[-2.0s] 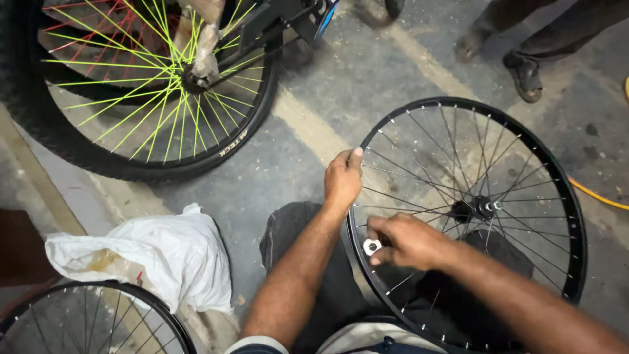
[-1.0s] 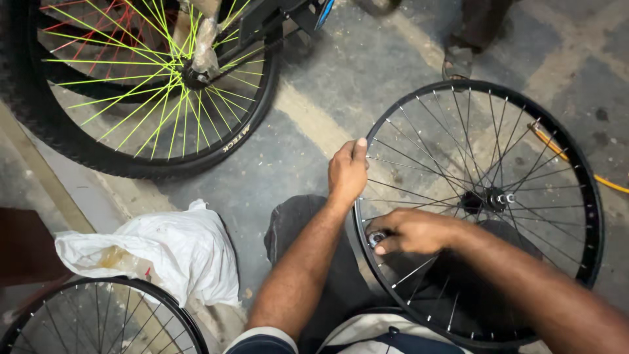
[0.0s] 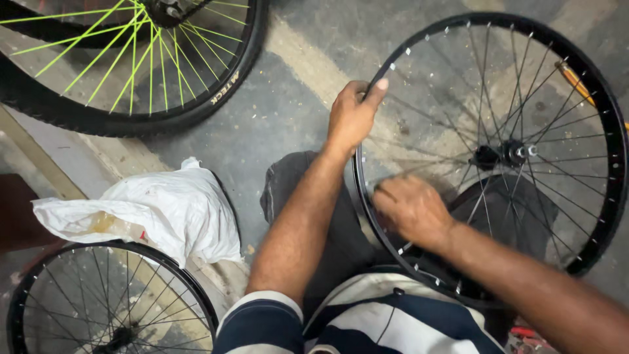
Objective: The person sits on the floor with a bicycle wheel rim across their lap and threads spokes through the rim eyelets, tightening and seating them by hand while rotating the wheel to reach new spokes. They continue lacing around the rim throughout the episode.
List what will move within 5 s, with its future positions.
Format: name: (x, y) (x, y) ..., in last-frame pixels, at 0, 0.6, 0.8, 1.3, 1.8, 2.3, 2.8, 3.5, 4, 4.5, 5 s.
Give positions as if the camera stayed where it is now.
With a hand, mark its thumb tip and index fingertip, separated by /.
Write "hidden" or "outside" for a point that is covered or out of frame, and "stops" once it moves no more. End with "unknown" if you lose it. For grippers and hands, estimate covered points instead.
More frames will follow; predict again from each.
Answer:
black spoked bicycle wheel without tire: (503, 154) (493, 143) (503, 145) (500, 138) (486, 139) (464, 145) (462, 148) (462, 146) (456, 147) (460, 166) (462, 179)
round silver spoke wrench: hidden (389, 188) (383, 187) (369, 187) (360, 190) (351, 193) (349, 191) (347, 194) (346, 196) (359, 209) (376, 227)
left hand: (384, 83)/(377, 90) (373, 95)/(357, 88) (374, 90)/(363, 87) (359, 78)/(360, 87) (353, 87)/(348, 86) (344, 93)/(338, 92) (341, 93)/(337, 93) (341, 95)/(337, 93) (337, 96)/(334, 95) (352, 94)/(347, 95) (351, 117)/(341, 105)
right hand: (385, 218)/(382, 207) (392, 211)/(393, 197) (373, 196)/(373, 188) (373, 195)/(369, 191) (368, 198)/(374, 185) (358, 206)/(355, 188) (351, 202)/(341, 184) (363, 203)/(361, 191) (354, 210)/(360, 190) (373, 254)/(365, 237) (377, 249)/(376, 233)

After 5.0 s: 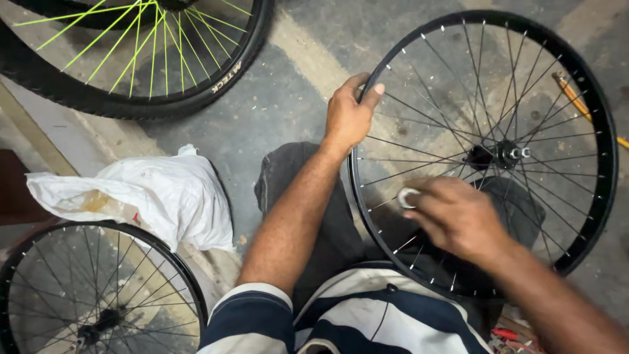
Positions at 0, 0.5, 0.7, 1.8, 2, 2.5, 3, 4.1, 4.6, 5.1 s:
black spoked bicycle wheel without tire: (496, 154) (513, 157) (516, 153) (539, 206) (528, 198) (538, 195) (530, 179) (530, 176) (489, 148) (485, 154)
round silver spoke wrench: (407, 198) (388, 212) hidden hidden hidden hidden hidden (412, 165) (422, 176) (409, 185)
left hand: (382, 86)/(370, 75) (392, 81)/(378, 78) (398, 81)/(378, 73) (455, 172)/(445, 163) (450, 161)/(440, 153) (436, 140)/(423, 127) (417, 138)/(400, 120) (431, 105)/(429, 109) (390, 94)/(388, 87) (389, 103)/(387, 94)
right hand: (407, 221)/(407, 204) (394, 221)/(392, 211) (394, 218)/(391, 208) unknown

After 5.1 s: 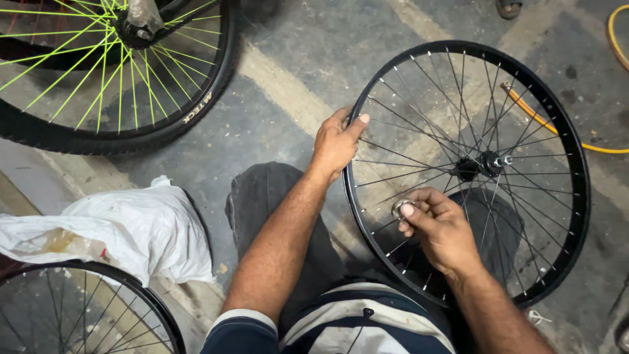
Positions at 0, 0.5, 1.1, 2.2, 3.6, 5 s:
black spoked bicycle wheel without tire: (482, 165) (486, 163) (488, 164) (495, 158) (485, 162) (496, 150)
round silver spoke wrench: (402, 209) (407, 203) (413, 201) (420, 200) (371, 207) hidden
left hand: (367, 118)/(363, 110) (370, 116)/(363, 107) (372, 115)/(367, 107) (374, 113)/(368, 107) (368, 115)/(366, 108) (379, 97)/(377, 94)
right hand: (409, 207)/(408, 200) (403, 222)/(411, 208) (408, 214)/(414, 201) (413, 213)/(422, 200) (372, 222)/(382, 196) (375, 197)/(371, 182)

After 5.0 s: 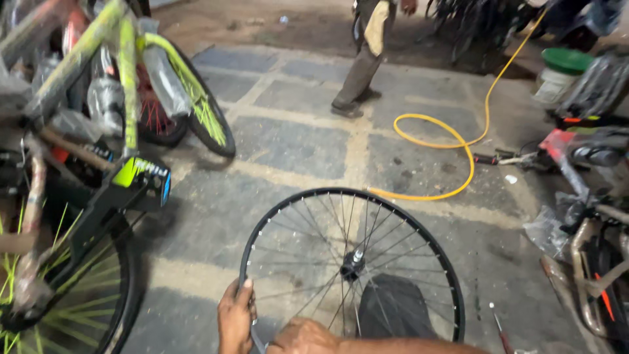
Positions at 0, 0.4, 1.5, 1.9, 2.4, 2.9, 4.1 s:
black spoked bicycle wheel without tire: (353, 265) (349, 262) (342, 277) (342, 277) (343, 277) (342, 276) (338, 286)
left hand: (251, 275)/(253, 270) (247, 270)/(250, 267) (246, 292)/(242, 286) (244, 292)/(242, 284) (246, 293)/(243, 286) (245, 290)/(242, 283) (237, 286)/(227, 280)
right hand: outside/(280, 347) (288, 347)/(283, 340) outside outside outside outside outside

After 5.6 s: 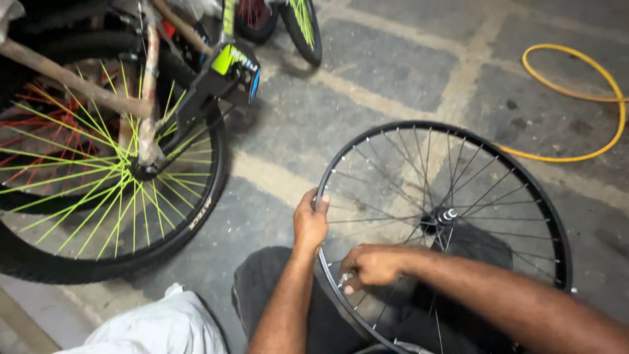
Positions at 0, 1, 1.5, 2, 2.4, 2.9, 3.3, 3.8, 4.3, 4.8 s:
round silver spoke wrench: (347, 279) (348, 297) (347, 292) (344, 290) (348, 292) (354, 295) (350, 292) (345, 288) (351, 280) (358, 272)
left hand: (326, 195)/(319, 187) (323, 202)/(319, 197) (324, 203)/(318, 196) (321, 201)/(317, 196) (323, 201)/(318, 196) (323, 201)/(320, 196) (325, 202)/(321, 197) (324, 199)/(321, 195) (336, 185)/(329, 179) (331, 200)/(326, 195)
right hand: (350, 295)/(346, 279) (356, 300)/(361, 291) (355, 306)/(351, 287) (350, 301)/(345, 288) (352, 303)/(348, 293) (359, 311)/(349, 296) (351, 305)/(348, 296) (346, 297)/(343, 289) (379, 323)/(360, 303) (366, 292)/(361, 279)

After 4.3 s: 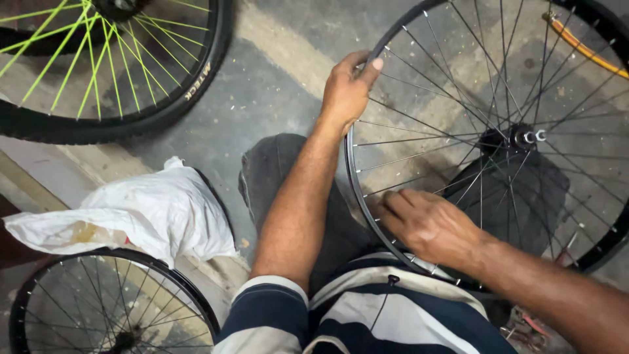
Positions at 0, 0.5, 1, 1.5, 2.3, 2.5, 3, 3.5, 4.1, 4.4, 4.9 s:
black spoked bicycle wheel without tire: (511, 139) (509, 140) (498, 137) (501, 135) (494, 133) (496, 134) (497, 134) (495, 134) (495, 133) (499, 141) (496, 139)
round silver spoke wrench: (379, 182) (391, 175) (362, 180) (367, 181) (357, 180) (358, 179) (361, 178) (361, 170) (364, 178) (365, 182) (361, 186)
left hand: (382, 56)/(371, 45) (371, 77)/(362, 70) (364, 72)/(360, 63) (370, 68)/(363, 58) (363, 72)/(358, 63) (363, 73)/(358, 63) (363, 71)/(358, 62) (362, 67)/(357, 60) (362, 71)/(357, 65) (361, 82)/(355, 75) (357, 78)/(353, 74)
right hand: (401, 231)/(384, 207) (395, 198)/(393, 182) (365, 204)/(360, 181) (365, 197)/(356, 171) (360, 197)/(352, 178) (362, 187)/(364, 179) (362, 202)/(358, 185) (363, 186)/(364, 172) (358, 187)/(365, 173) (364, 207)/(356, 189) (370, 205)/(366, 182)

